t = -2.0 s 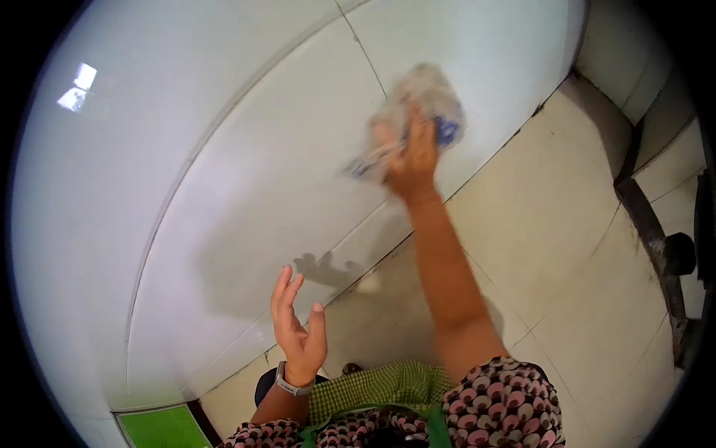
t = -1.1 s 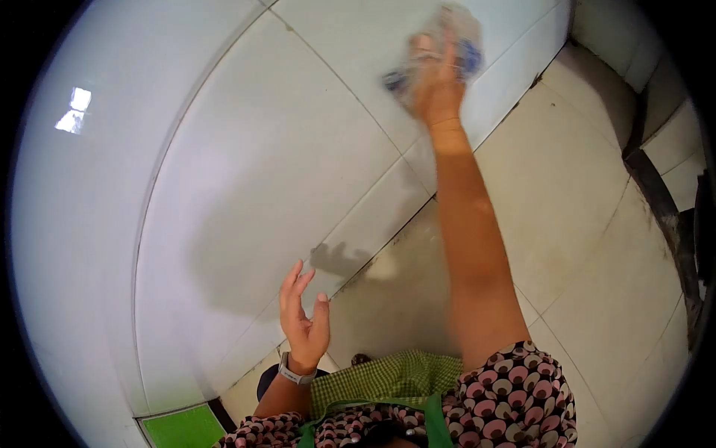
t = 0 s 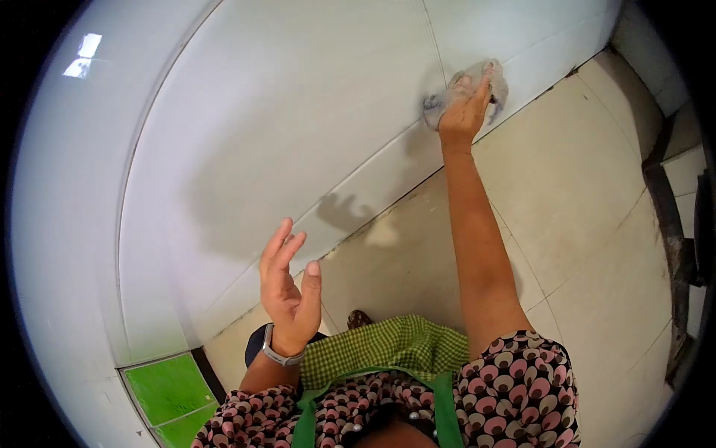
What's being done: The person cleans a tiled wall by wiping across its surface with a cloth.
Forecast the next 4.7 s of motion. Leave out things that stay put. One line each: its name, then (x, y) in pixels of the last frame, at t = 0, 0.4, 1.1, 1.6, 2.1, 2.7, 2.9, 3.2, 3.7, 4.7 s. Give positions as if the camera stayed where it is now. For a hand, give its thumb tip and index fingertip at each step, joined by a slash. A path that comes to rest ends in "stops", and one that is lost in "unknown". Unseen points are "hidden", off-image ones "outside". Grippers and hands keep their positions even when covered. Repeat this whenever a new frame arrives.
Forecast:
grey cloth with blue pattern: (468, 94) (359, 189) (298, 3) outside (132, 179) (248, 91) (221, 170) (206, 264) (355, 70) (354, 114)
left hand: (313, 262)/(302, 234) (321, 283)/(313, 255) unknown
right hand: (450, 85)/(472, 69) (329, 206)/(342, 172) (272, 21)/outside outside (140, 199)/(123, 189) (235, 86)/(226, 53) (220, 105)/(211, 81) (208, 284)/(197, 274) (344, 66)/(355, 36) (336, 114)/(358, 89)

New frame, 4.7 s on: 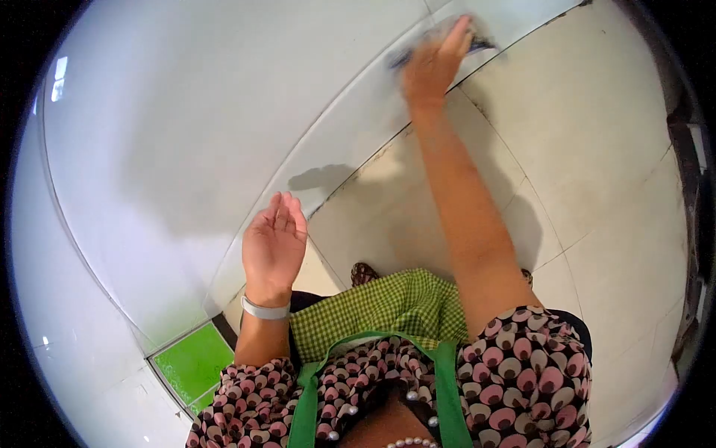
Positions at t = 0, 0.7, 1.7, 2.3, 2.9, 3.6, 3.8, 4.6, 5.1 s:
grey cloth with blue pattern: (445, 45) (309, 196) (290, 191) (354, 168) (416, 109) (421, 108) (438, 98) (405, 113) (333, 183)
left hand: (271, 206)/(280, 194) (257, 204)/(263, 192) (267, 209)/(272, 194) (284, 213)/(295, 201) (366, 246)/(380, 240) (271, 220)/(277, 212) (264, 222)/(273, 209) (305, 238)/(317, 228) (308, 214)/(319, 201)
right hand: (421, 36)/(461, 17) (318, 166)/(307, 167) (285, 158)/(266, 161) (354, 139)/(345, 146) (428, 100)/(432, 94) (423, 105)/(422, 105) (437, 101)/(439, 93) (398, 120)/(401, 115) (323, 176)/(323, 177)

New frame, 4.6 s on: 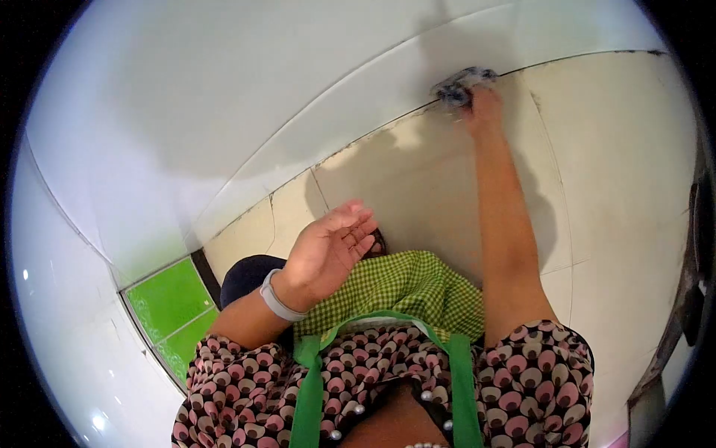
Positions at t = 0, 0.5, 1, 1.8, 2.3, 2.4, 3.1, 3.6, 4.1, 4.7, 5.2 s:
grey cloth with blue pattern: (463, 86) (363, 144) (405, 104) (386, 138) (516, 2) outside (589, 7) hidden hidden hidden hidden
left hand: (347, 209)/(360, 197) (371, 182)/(382, 166) (310, 232)/(330, 220) (385, 196)/(408, 186) (369, 205)/(385, 194) (380, 198)/(397, 187) (429, 200)/(461, 178) (554, 211)/(566, 202) (491, 117)/(495, 109) (430, 2)/(431, 10) (113, 91)/(174, 39)
right hand: (454, 91)/(457, 88) (353, 134)/(352, 136) (403, 96)/(405, 91) (384, 147)/(388, 132) outside outside outside/(624, 14) unknown

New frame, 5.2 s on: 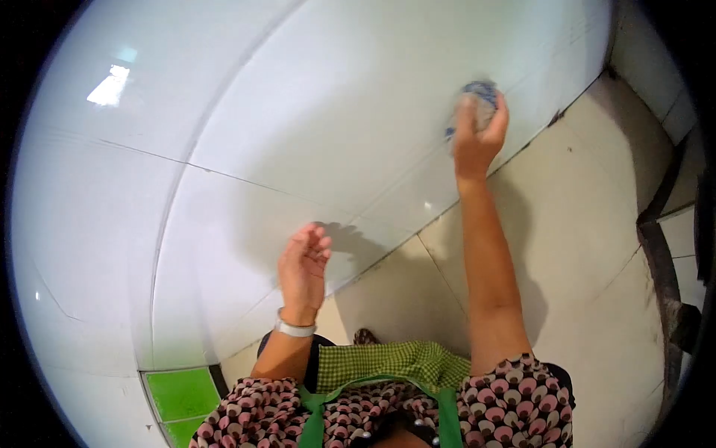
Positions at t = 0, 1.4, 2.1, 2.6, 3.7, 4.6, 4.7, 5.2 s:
grey cloth with blue pattern: (475, 106) (430, 168) (438, 186) (484, 121) (473, 154) (517, 148) (502, 163) (442, 187)
left hand: (302, 233)/(313, 224) (330, 258)/(308, 236) (368, 239)/(367, 210) (350, 245)/(348, 220) (361, 238)/(353, 214) (383, 260)/(374, 231) (386, 260)/(379, 231) (384, 236)/(380, 211)
right hand: (464, 97)/(492, 89) (405, 178)/(445, 155) (435, 179)/(454, 180) (483, 116)/(497, 112) (465, 147)/(487, 148) (513, 147)/(524, 145) (490, 166)/(505, 165) (441, 179)/(466, 170)

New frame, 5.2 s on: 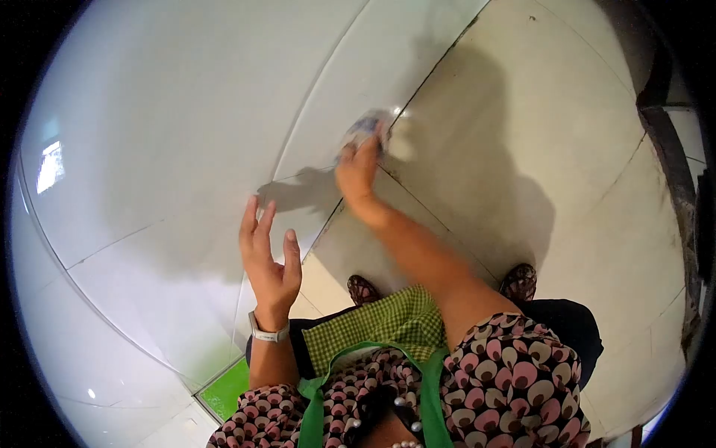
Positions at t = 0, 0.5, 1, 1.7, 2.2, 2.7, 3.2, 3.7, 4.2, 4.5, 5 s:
grey cloth with blue pattern: (368, 134) (434, 37) (462, 9) (414, 67) (322, 100) (327, 129) (264, 199) (265, 223) (281, 213) (296, 194) (338, 172)
left hand: (289, 232)/(274, 204) (285, 250)/(270, 223) (285, 268)/(269, 242) (302, 257)/(285, 226) (290, 247)/(273, 211) (263, 244)/(244, 213) (231, 231)/(239, 220) (225, 263)/(203, 236) (256, 286)/(257, 293) (280, 280)/(283, 284) (293, 232)/(313, 202)
right hand: (364, 125)/(395, 106) (411, 37)/(451, 26) (447, 5)/(478, 2) (389, 72)/(429, 51) (302, 123)/(329, 82) (363, 82)/(321, 68) (277, 152)/(264, 155) (299, 200)/(282, 170) (330, 155)/(281, 142) (320, 118)/(295, 91) (284, 93)/(271, 83)

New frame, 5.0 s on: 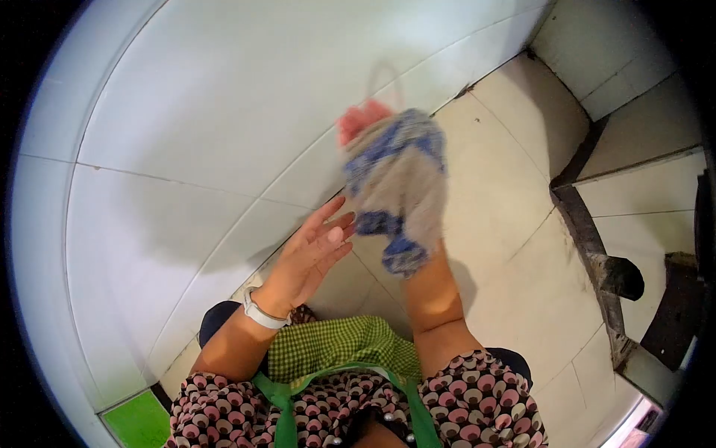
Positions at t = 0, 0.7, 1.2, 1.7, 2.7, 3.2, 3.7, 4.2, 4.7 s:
grey cloth with blue pattern: (397, 185) (304, 238) (503, 118) (497, 15) (545, 35) (471, 35) hidden hidden (518, 90)
left hand: (334, 225)/(344, 208) (278, 235)/(292, 216) (430, 336)/(430, 297) (381, 269)/(370, 240) (336, 346)/(330, 316) (361, 335)/(363, 306) (320, 321)/(306, 293) (319, 299)/(320, 274) (351, 302)/(367, 281)
right hand: (389, 108)/(366, 94) (341, 256)/(310, 200) (530, 142)/(523, 102) (459, 53)/outside (528, 16)/(566, 12) (462, 67)/outside unknown

